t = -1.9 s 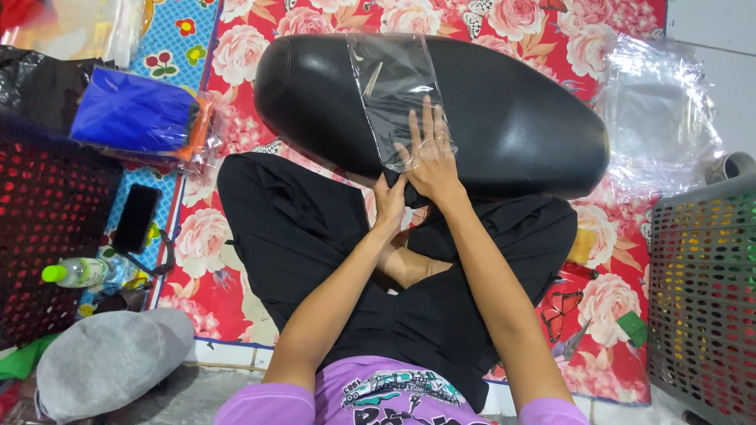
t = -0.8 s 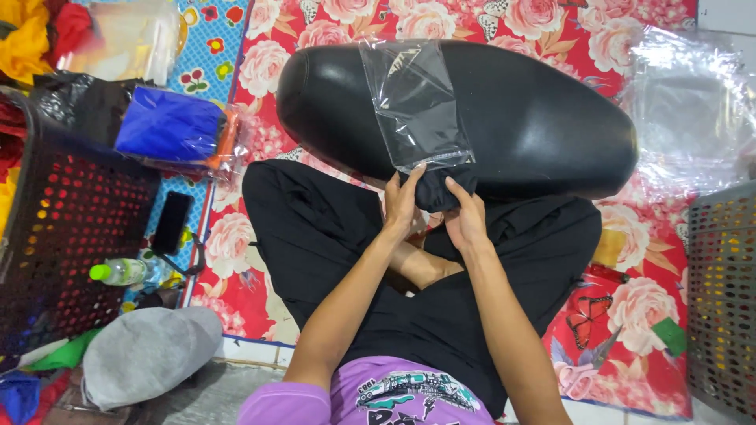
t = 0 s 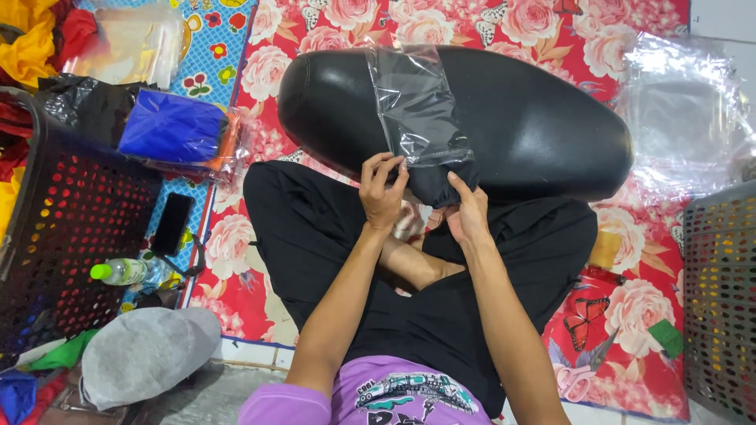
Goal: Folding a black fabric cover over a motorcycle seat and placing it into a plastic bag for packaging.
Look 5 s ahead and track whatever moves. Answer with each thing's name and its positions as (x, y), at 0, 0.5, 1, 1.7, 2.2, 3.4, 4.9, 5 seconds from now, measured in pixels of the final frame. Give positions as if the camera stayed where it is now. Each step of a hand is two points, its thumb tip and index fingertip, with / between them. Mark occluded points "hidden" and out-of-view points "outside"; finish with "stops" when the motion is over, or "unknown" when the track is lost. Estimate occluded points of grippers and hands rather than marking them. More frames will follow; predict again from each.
clear plastic bag: (419, 104) (409, 105) (400, 99) (445, 112) (470, 127) (476, 136) (471, 138) (466, 135)
folded black fabric cover: (432, 156) (421, 128) (405, 109) (447, 116) (473, 128) (478, 139) (473, 141) (468, 138)
left hand: (404, 163)/(402, 157) (400, 163)/(399, 158) (398, 161)/(396, 157) (428, 179)/(422, 180) (441, 192)/(440, 191) (441, 196)/(448, 197) (435, 197)/(436, 206) (437, 198)/(437, 205)
right hand: (453, 177)/(453, 172) (443, 151)/(444, 157) (430, 137)/(437, 135) (465, 144)/(478, 144) (482, 167)/(486, 178) (485, 172)/(504, 166) (482, 169)/(496, 161) (479, 169)/(493, 161)

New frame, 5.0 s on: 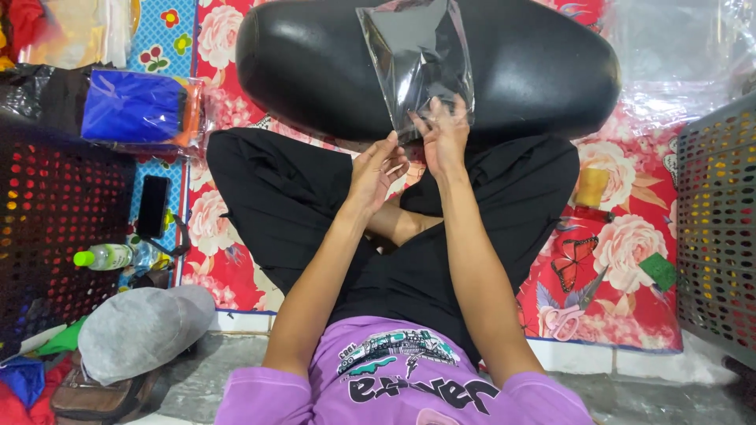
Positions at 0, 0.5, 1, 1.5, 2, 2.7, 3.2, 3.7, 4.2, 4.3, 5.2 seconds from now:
clear plastic bag: (418, 65) (417, 58) (416, 60) (412, 59) (412, 59) (407, 48) (406, 71) (416, 49) (399, 61) (404, 63) (402, 54)
folded black fabric cover: (421, 68) (420, 60) (419, 60) (413, 59) (412, 57) (407, 45) (406, 68) (416, 47) (399, 59) (405, 61) (403, 51)
left hand: (393, 137)/(396, 145) (405, 63)/(396, 43) (450, 82)/(462, 55) (445, 86)/(458, 55) (443, 85)/(456, 51) (449, 89)/(460, 51) (448, 86)/(459, 65) (448, 76)/(459, 44) (396, 84)/(387, 68) (372, 93)/(361, 88) (387, 85)/(400, 81)
right hand: (438, 102)/(453, 93) (442, 102)/(441, 100) (450, 108)/(448, 108) (498, 116)/(509, 116) (377, 60)/(384, 37) (367, 47)/(369, 14) (367, 54)/(385, 13) (517, 65)/(519, 52) (527, 96)/(531, 87) stops

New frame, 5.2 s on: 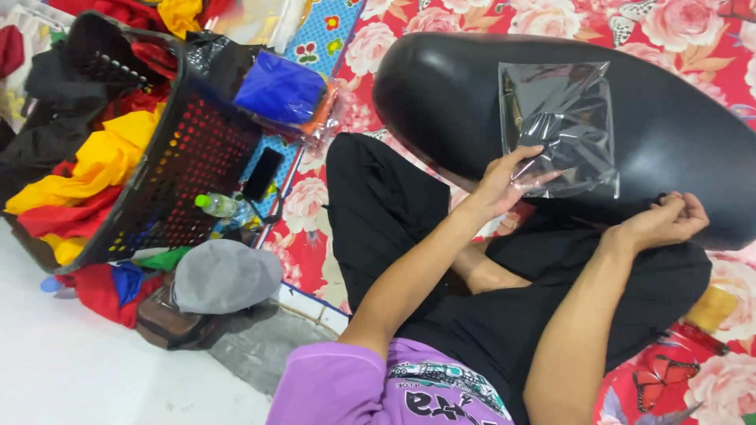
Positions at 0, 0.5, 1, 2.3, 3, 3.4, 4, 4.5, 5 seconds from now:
clear plastic bag: (558, 129) (543, 123) (509, 187) (520, 134) (398, 96) (311, 104) (304, 96) (300, 106) (297, 100)
folded black fabric cover: (559, 126) (544, 122) (515, 186) (523, 136) (398, 98) (314, 105) (308, 97) (305, 106) (304, 102)
left hand: (531, 153)/(544, 152) (510, 146)/(522, 139) (466, 183)/(471, 174) (458, 144)/(470, 115) (328, 83)/(344, 79) (258, 87)/(275, 88) (249, 77)/(264, 80) (268, 101)/(260, 110) (270, 100)/(245, 114)
right hand: (677, 201)/(687, 196) (674, 193)/(690, 190) (614, 182)/(591, 179) (547, 190)/(558, 167) (539, 189)/(538, 174) (540, 192)/(538, 178) (538, 197)/(537, 183) (535, 200)/(533, 187) (531, 201)/(529, 189)

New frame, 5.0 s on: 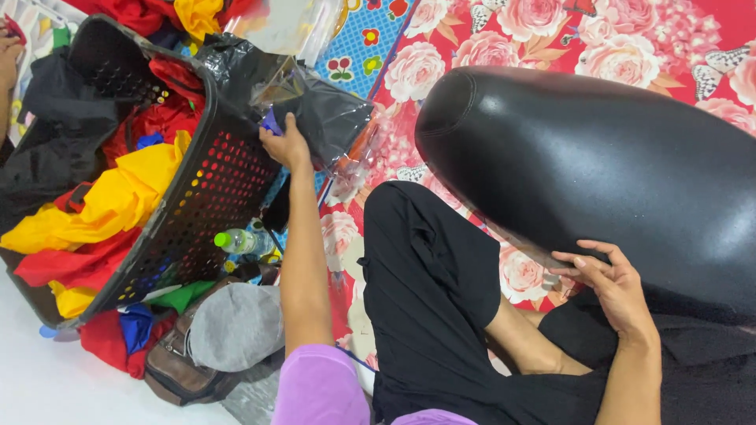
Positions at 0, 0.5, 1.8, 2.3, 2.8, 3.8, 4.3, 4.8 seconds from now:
clear plastic bag: (319, 113) (318, 117) (324, 127) (324, 126) (321, 130) (427, 145) stops
folded black fabric cover: (327, 116) (325, 119) (329, 128) (329, 128) (325, 132) (446, 160) stops
left hand: (290, 114)/(262, 126) (352, 107)/(328, 81) (358, 116)/(332, 96) (358, 115)/(334, 96) (356, 119)/(335, 106) unknown
right hand: (584, 263)/(581, 245) (588, 258)/(588, 242) (587, 261)/(587, 244) (585, 260)/(585, 241) (579, 256)/(578, 238) (610, 258)/(606, 236) (602, 260)/(600, 242) (753, 265)/outside

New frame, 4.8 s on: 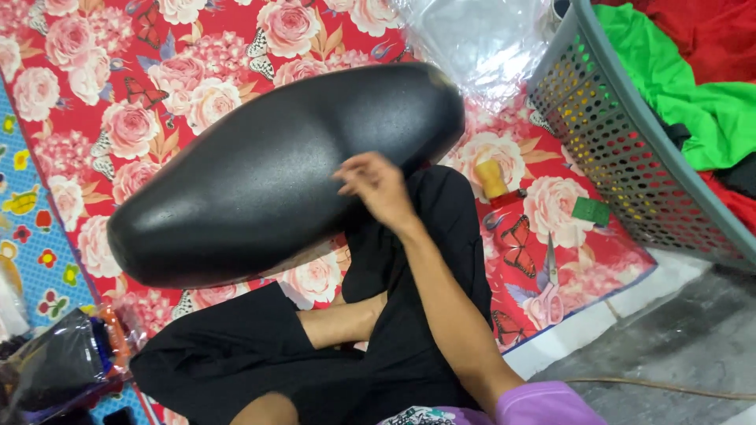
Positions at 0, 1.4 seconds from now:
left hand: (252, 363)/(242, 351) (284, 189)/(269, 169)
right hand: (347, 175)/(345, 164) (448, 52)/(454, 30)

